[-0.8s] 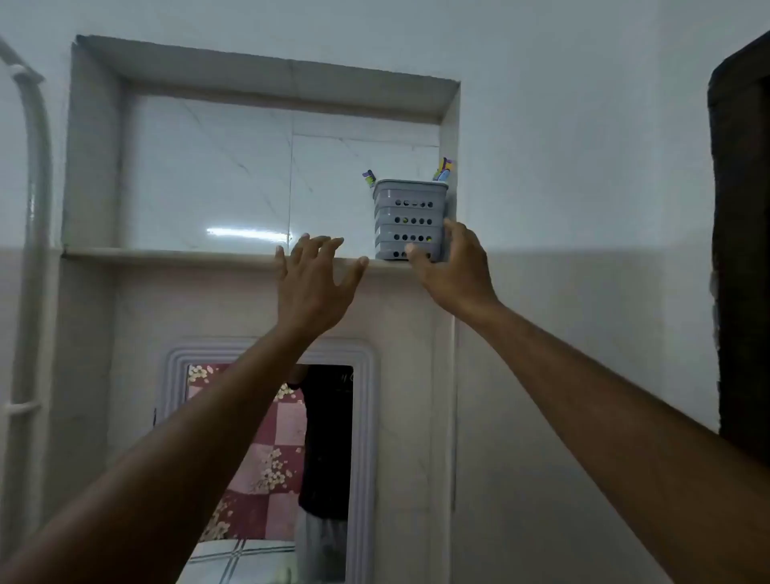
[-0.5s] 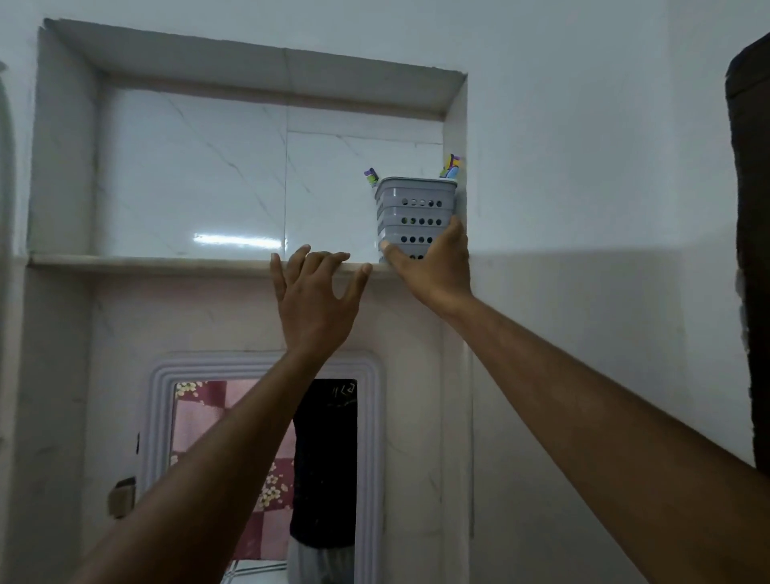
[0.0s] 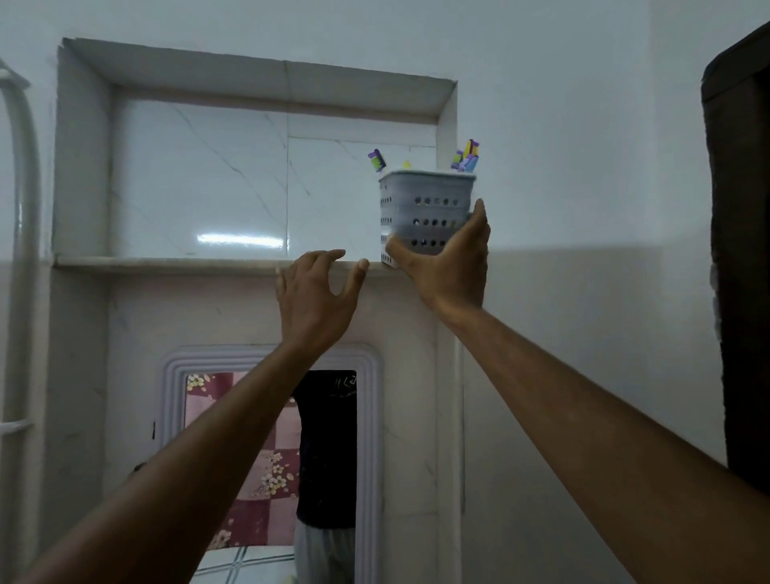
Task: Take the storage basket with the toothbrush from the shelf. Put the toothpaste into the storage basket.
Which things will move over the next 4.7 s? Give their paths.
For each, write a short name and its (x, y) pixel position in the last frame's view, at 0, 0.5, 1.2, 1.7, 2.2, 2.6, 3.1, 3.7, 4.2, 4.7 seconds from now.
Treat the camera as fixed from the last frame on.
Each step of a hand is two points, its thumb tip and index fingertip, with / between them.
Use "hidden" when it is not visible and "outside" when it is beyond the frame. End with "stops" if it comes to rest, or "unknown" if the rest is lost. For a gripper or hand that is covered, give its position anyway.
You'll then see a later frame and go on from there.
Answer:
gray perforated toothbrush basket: (426, 217) (477, 348) outside outside outside outside outside outside stops
left hand: (361, 260)/(342, 251) (386, 367)/(355, 342) outside outside outside outside outside outside outside outside
right hand: (388, 238)/(475, 201) (424, 363)/(521, 307) outside outside outside outside outside outside outside outside

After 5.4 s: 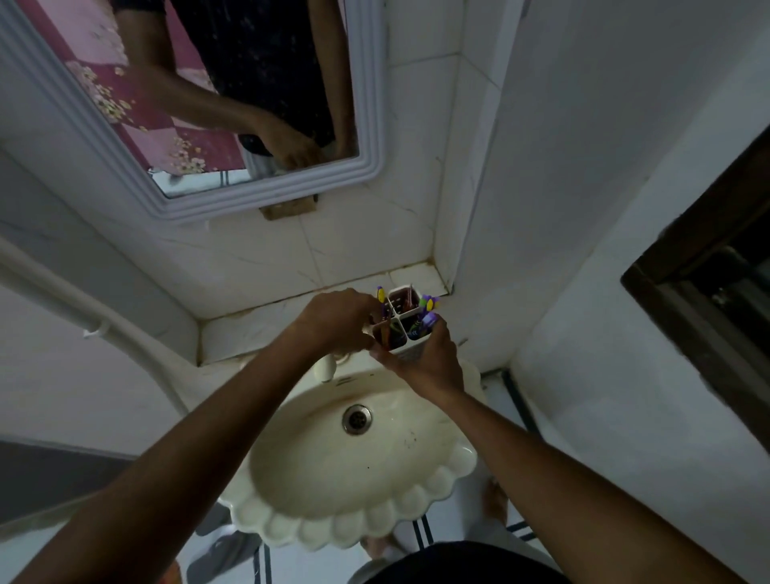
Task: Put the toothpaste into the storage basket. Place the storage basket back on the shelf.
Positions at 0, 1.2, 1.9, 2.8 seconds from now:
gray perforated toothbrush basket: (403, 325) (418, 304) outside hidden
red toothpaste tube with white cap: (403, 300) (422, 261) outside hidden
flat red toothpaste tube with red cap: (384, 331) (412, 280) hidden hidden
left hand: (372, 339)/(378, 316) (351, 271)/(332, 253) outside unknown
right hand: (370, 351)/(421, 320) (388, 315)/(440, 271) outside unknown

